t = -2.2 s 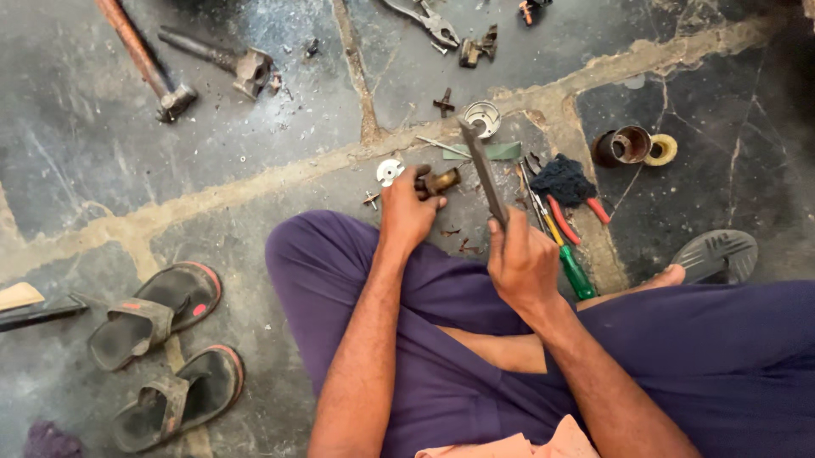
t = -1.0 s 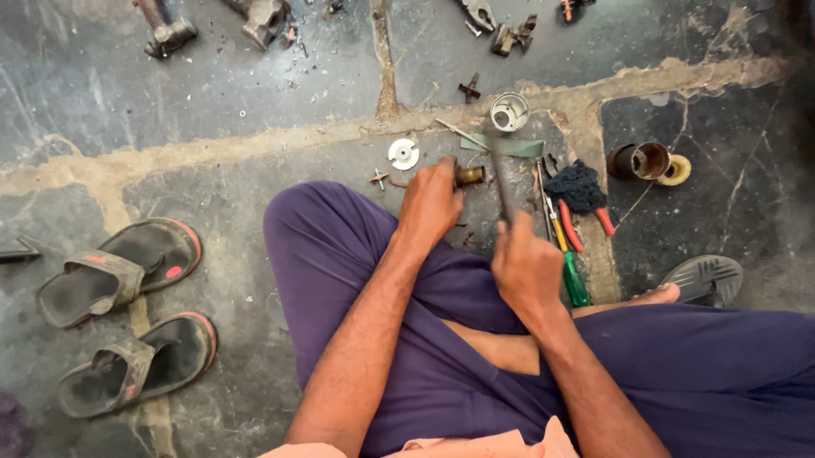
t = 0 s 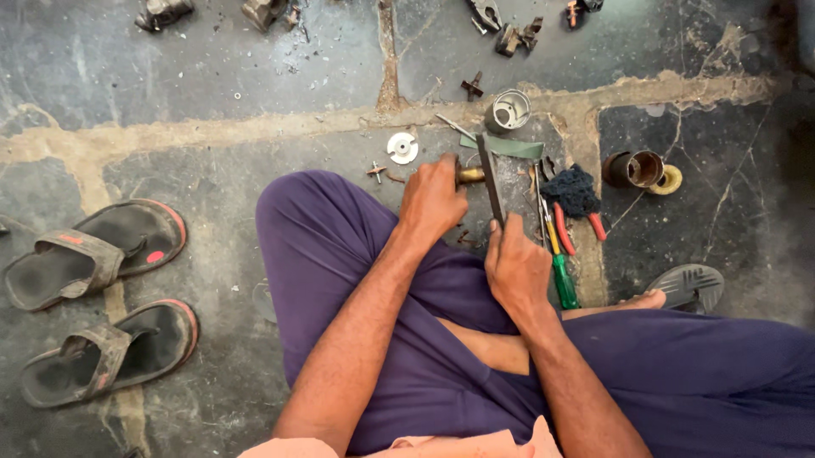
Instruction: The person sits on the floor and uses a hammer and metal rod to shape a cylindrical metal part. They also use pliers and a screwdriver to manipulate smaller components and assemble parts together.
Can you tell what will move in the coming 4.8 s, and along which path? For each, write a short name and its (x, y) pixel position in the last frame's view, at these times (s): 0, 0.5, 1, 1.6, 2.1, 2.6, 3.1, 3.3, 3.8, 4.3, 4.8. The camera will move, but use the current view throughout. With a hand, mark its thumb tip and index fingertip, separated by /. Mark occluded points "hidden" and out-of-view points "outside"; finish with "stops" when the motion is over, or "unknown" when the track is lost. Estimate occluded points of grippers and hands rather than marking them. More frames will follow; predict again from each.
flat metal file: (490, 181) (526, 172) (548, 175) (504, 171) (499, 173) (504, 168) (505, 169) (502, 175) (512, 172) (539, 162) (532, 180)
left hand: (456, 187)/(450, 170) (463, 184)/(453, 165) (465, 183)/(457, 171) (470, 184)/(464, 175) (470, 195)/(461, 162) (458, 186)/(461, 163) (465, 186)/(460, 171) stops
right hand: (493, 224)/(504, 221) (514, 221)/(525, 211) (515, 219)/(526, 207) (507, 218)/(515, 215) (504, 220)/(513, 213) (507, 219)/(517, 208) (508, 221)/(517, 212) (502, 222)/(514, 216) (512, 216)/(523, 218) (522, 218)/(532, 210) (508, 221)/(520, 218)

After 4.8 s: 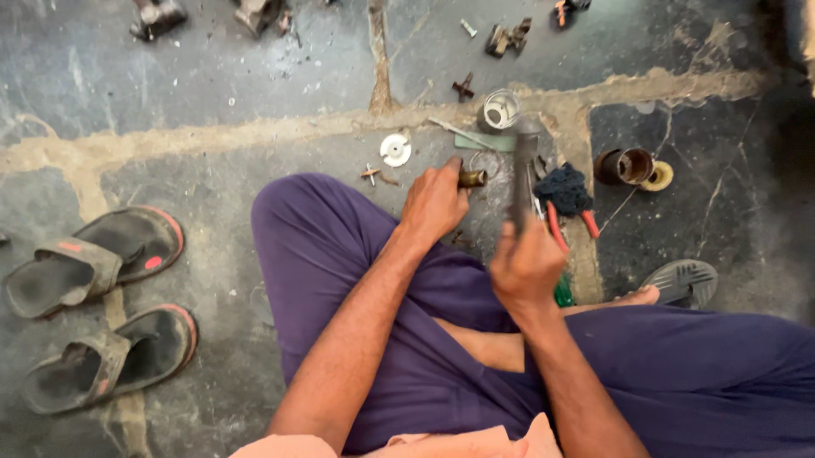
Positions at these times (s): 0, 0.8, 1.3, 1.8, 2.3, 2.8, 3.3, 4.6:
flat metal file: (522, 181) (502, 193) (486, 177) (527, 181) (502, 196) (508, 172) (504, 171) (460, 209)
flanged brass sleeve: (471, 178) (471, 187) (471, 186) (474, 189) (473, 184) (470, 195) (475, 200) (416, 174)
left hand: (461, 191)/(455, 176) (464, 198)/(460, 178) (465, 194)/(459, 177) (463, 193)/(456, 179) (466, 195)/(459, 179) (462, 204)/(457, 175) (461, 214)/(470, 170) (332, 54)/(349, 33)
right hand: (500, 221)/(510, 217) (495, 228)/(505, 225) (492, 226)/(503, 220) (510, 231)/(519, 222) (503, 228)/(514, 225) (505, 219)/(514, 213) (502, 215)/(510, 216) (673, 304)/(739, 288)

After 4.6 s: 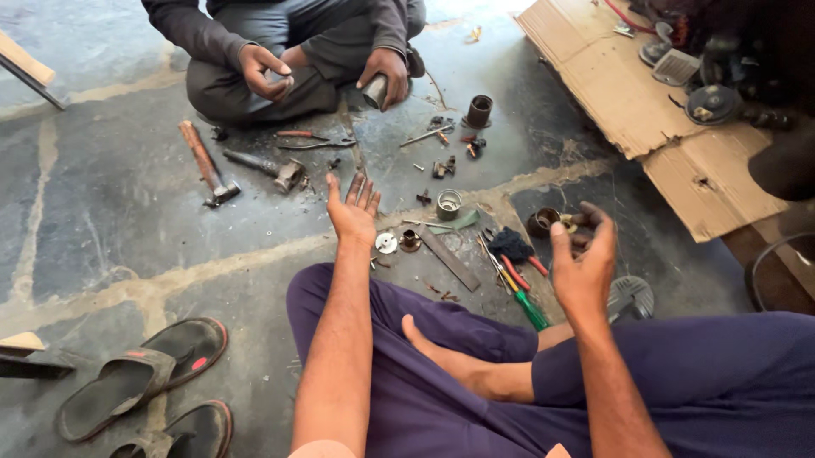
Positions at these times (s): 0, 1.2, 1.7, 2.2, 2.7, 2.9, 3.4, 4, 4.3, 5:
grey cylindrical metal housing: (374, 90) (390, 189) (393, 209) (361, 187) (306, 195) (312, 194) (303, 193) (301, 192) (304, 194) (302, 199)
dark blue rag: (511, 243) (511, 243) (511, 243) (511, 243) (486, 251) (507, 317) (493, 290) stops
rusty brown metal cylinder: (544, 223) (544, 223) (544, 223) (544, 223) (544, 223) (544, 223) (504, 192) (430, 144) stops
yellow round spool: (551, 217) (551, 217) (551, 217) (551, 217) (551, 217) (551, 217) (551, 217) (549, 238) (515, 219) (476, 208)
left hand: (328, 179)/(336, 175) (374, 183)/(353, 173) (406, 215)/(385, 193) (346, 167)/(360, 175) (283, 188)/(298, 186) (293, 186)/(308, 185) (283, 192)/(299, 188) (282, 191)/(297, 185) (285, 196)/(299, 189) (283, 200)/(296, 192)
right hand: (555, 227)/(582, 206) (694, 250)/(683, 249) (584, 180)/(592, 172) (561, 170)/(551, 153) (490, 266)/(491, 242) (520, 284)/(532, 275) (498, 203)/(510, 183) (550, 244)/(573, 225) (511, 240)/(522, 221) (473, 231)/(492, 206)

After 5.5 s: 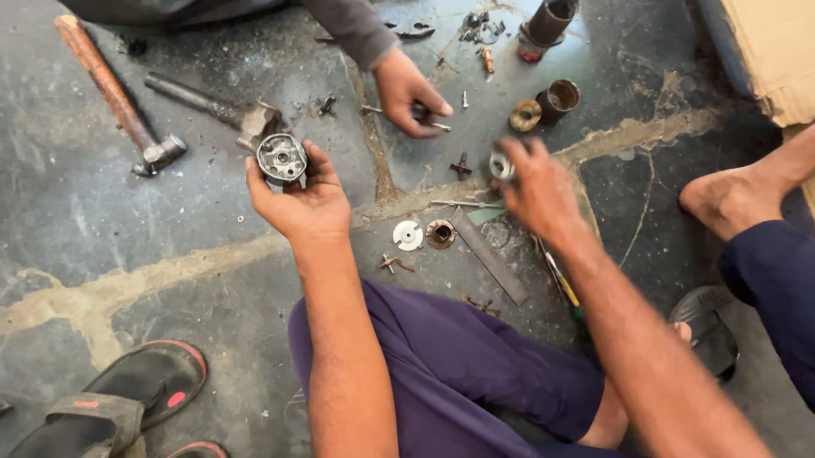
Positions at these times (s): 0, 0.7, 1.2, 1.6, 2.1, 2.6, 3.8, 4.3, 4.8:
flanged brass sleeve: (439, 234) (457, 224) (464, 140) stops
grey cylindrical metal housing: (281, 159) (282, 160) (282, 163) (284, 165) (284, 164) (288, 161) (301, 162) (306, 161) (309, 161)
silver metal cup: (503, 165) (501, 120) (501, 120) (501, 120) (501, 120) (501, 120) hidden (501, 111) (492, 124)
white notched metal disc: (407, 235) (407, 235) (407, 241) (425, 138) stops
small cross-shaped copper contact: (387, 263) (387, 263) (387, 263) (388, 272) (447, 189) (461, 186) hidden hidden hidden
left hand: (247, 160)/(269, 140) (244, 162)/(268, 143) (244, 168)/(271, 149) (245, 168)/(272, 150) (248, 168)/(276, 150) (250, 165)/(278, 147) (264, 163)/(291, 150) (269, 159)/(298, 149) (270, 159)/(299, 150)
right hand: (499, 181)/(500, 135) (452, 230)/(453, 210) (420, 251)/(414, 237) (400, 261)/(395, 240) (444, 199)/(441, 184) (450, 194)/(451, 182) (459, 116)/(460, 85) (447, 128)/(444, 109) (497, 118)/(498, 96)

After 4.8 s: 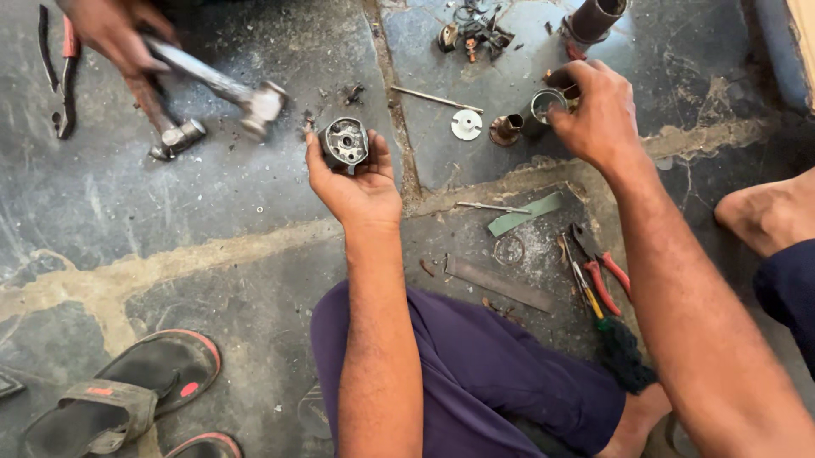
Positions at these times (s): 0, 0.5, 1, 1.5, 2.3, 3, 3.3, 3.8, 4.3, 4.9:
flat metal file: (499, 284) (499, 284) (499, 284) (528, 405) hidden (697, 321) (679, 281) (668, 295) stops
grey cylindrical metal housing: (346, 142) (349, 139) (346, 139) (361, 174) outside hidden outside (253, 295) (264, 263) (279, 261)
rusty brown metal cylinder: (607, 100) (600, 100) (586, 113) stops
red-handled pliers: (599, 266) (599, 266) (599, 266) (599, 266) (599, 266) (599, 266) (599, 266) (583, 255) (613, 252) (622, 268)
green-handled screwdriver: (596, 309) (596, 309) (596, 309) (596, 309) (596, 309) (596, 309) (596, 309) (578, 282) (609, 274) (616, 326)
left hand: (307, 138)/(336, 130) (310, 136)/(341, 126) (307, 135)/(333, 126) (331, 156)/(347, 156) unknown
right hand: (554, 107)/(558, 82) (591, 122)/(601, 81) (530, 237)/(539, 226) (498, 334)/(521, 298) outside (608, 279)/(631, 265) (619, 269)/(653, 253) (562, 288)/(583, 265) (602, 282)/(623, 255) (541, 296)/(546, 275)

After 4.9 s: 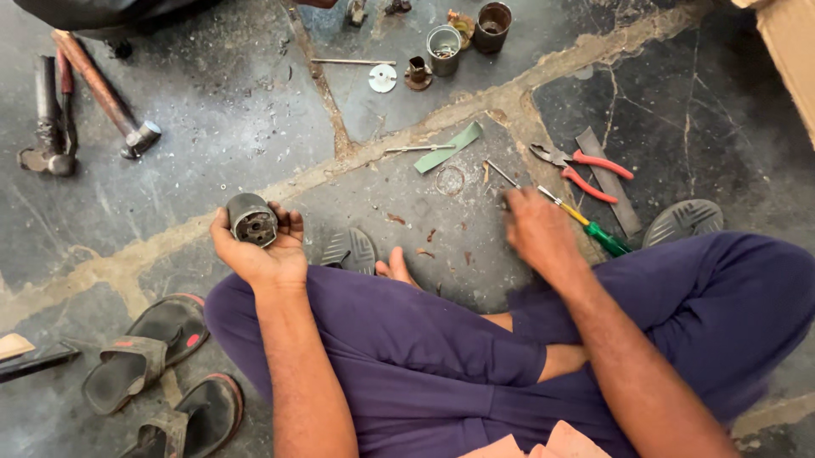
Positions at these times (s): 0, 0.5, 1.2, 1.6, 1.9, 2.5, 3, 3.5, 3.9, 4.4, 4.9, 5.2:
grey cylindrical metal housing: (252, 220) (254, 219) (264, 216) (262, 219) (270, 218) (275, 218) (283, 215) (325, 209) (394, 204) (444, 211) (441, 206) (439, 219)
thin metal rod: (504, 177) (504, 177) (504, 177) (504, 177) (504, 177) (504, 177) (504, 177) (504, 177) (504, 177) (504, 177) (526, 168) (573, 127)
green sandpaper strip: (448, 148) (448, 148) (448, 148) (448, 148) (447, 144) (491, 61) stops
left hand: (217, 216)/(257, 203) (220, 213)/(259, 199) (233, 208)/(268, 198) (230, 213)/(266, 200) (238, 211)/(273, 202) (244, 209)/(278, 200) (251, 205)/(286, 198) (295, 190)/(309, 193) (406, 195)/(384, 192) (443, 187)/(429, 204) (439, 199)/(410, 181) (431, 242)/(439, 199)
right hand: (505, 221)/(507, 200) (515, 234)/(515, 216) (476, 302)/(466, 288) (450, 265)/(442, 249) (415, 210)/(409, 200) (397, 224)/(385, 213) (487, 188)/(479, 173) (481, 208)/(473, 198) (504, 206)/(497, 191) (525, 198)/(537, 190) (526, 191)/(541, 181) (569, 164)/(569, 164)

